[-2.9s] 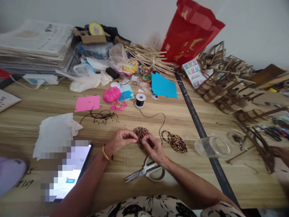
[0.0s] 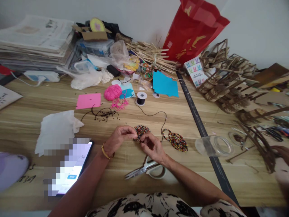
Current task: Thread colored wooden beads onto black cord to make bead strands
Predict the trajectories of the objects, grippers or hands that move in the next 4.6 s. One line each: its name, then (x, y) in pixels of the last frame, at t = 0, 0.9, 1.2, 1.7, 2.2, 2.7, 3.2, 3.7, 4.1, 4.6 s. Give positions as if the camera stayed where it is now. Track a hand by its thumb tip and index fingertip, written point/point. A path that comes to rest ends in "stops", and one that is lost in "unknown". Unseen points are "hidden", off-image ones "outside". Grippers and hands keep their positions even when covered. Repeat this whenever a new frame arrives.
short black cord with beads: (140, 141) (141, 144) (141, 146) (140, 147) (140, 146) (141, 143) (139, 147) (140, 146) (140, 145) (138, 147)
left hand: (137, 137)/(135, 137) (137, 137)/(136, 139) (137, 138)/(136, 139) (141, 143)/(140, 143) (142, 142)/(141, 141) (142, 138)/(140, 142) (143, 141)/(141, 144) (142, 139)/(140, 143) (141, 138)/(139, 141) (134, 131)/(135, 131)
right hand: (141, 144)/(141, 142) (145, 142)/(143, 142) (145, 145)/(146, 145) (139, 148)/(140, 145) (139, 146)/(142, 146) (142, 142)/(143, 143) (141, 144)/(143, 142) (141, 142)/(142, 142) (141, 141)/(142, 142) (139, 146)/(139, 148)

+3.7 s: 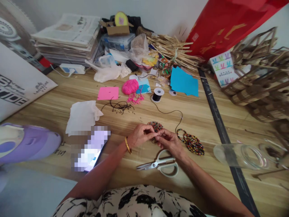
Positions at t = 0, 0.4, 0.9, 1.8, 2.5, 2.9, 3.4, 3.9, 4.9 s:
short black cord with beads: (154, 140) (154, 139) (153, 141) (147, 145) (147, 144) (147, 144) (150, 141) (157, 140) (155, 141)
left hand: (158, 135)/(154, 137) (156, 133)/(154, 136) (149, 125)/(150, 126) (147, 127)/(151, 124) (147, 127)/(148, 127) (147, 127)/(148, 129) (149, 127)/(149, 128) (154, 132)/(155, 131) (156, 136)/(155, 137)
right hand: (156, 137)/(157, 137) (156, 136)/(157, 137) (154, 140)/(154, 143) (151, 145)/(150, 148) (151, 145)/(150, 148) (151, 145)/(150, 148) (154, 142)/(154, 144) (160, 135)/(160, 137) (157, 138)/(157, 138)

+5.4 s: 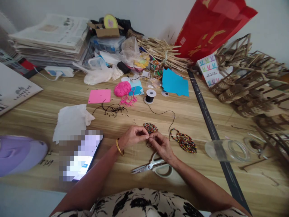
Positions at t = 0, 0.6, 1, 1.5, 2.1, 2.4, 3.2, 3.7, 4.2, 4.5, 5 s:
left hand: (149, 137)/(148, 139) (149, 137)/(149, 137) (149, 138)/(149, 135) (149, 138)/(148, 135) (149, 139)/(148, 136) (149, 139)/(148, 137) (149, 140)/(148, 138) (149, 139)/(148, 139) (149, 138)/(147, 138) (149, 138)/(147, 138) (145, 131)/(144, 133)

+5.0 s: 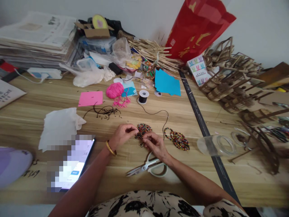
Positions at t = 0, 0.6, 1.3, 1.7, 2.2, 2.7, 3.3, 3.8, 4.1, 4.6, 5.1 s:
left hand: (138, 132)/(138, 134) (134, 134)/(136, 135) (134, 138)/(135, 139) (135, 137)/(136, 139) (139, 137)/(139, 137) (139, 138)/(139, 137) (140, 139)/(139, 137) (142, 141)/(142, 140) stops

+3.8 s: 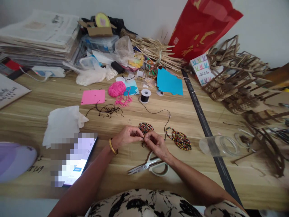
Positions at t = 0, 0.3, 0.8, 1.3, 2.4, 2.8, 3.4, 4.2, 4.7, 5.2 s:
short black cord with beads: (144, 143) (144, 143) (144, 144) (143, 145) (141, 138) (144, 137) (148, 138) (147, 138) (143, 142) (143, 143)
left hand: (144, 140)/(144, 139) (144, 140)/(144, 139) (144, 140)/(142, 139) (144, 139)/(143, 140) (139, 130)/(138, 131) (138, 129)/(138, 130) (138, 129)/(137, 131) (139, 131)/(138, 132) (142, 136)/(141, 136) (143, 137)/(142, 137)
right hand: (145, 139)/(146, 141) (145, 139)/(145, 141) (144, 140)/(144, 139) (144, 141)/(144, 140) (143, 143)/(143, 141) (149, 136)/(149, 136) (159, 128)/(156, 133) (158, 129)/(155, 133) (146, 140)/(145, 137) (145, 140)/(144, 139)

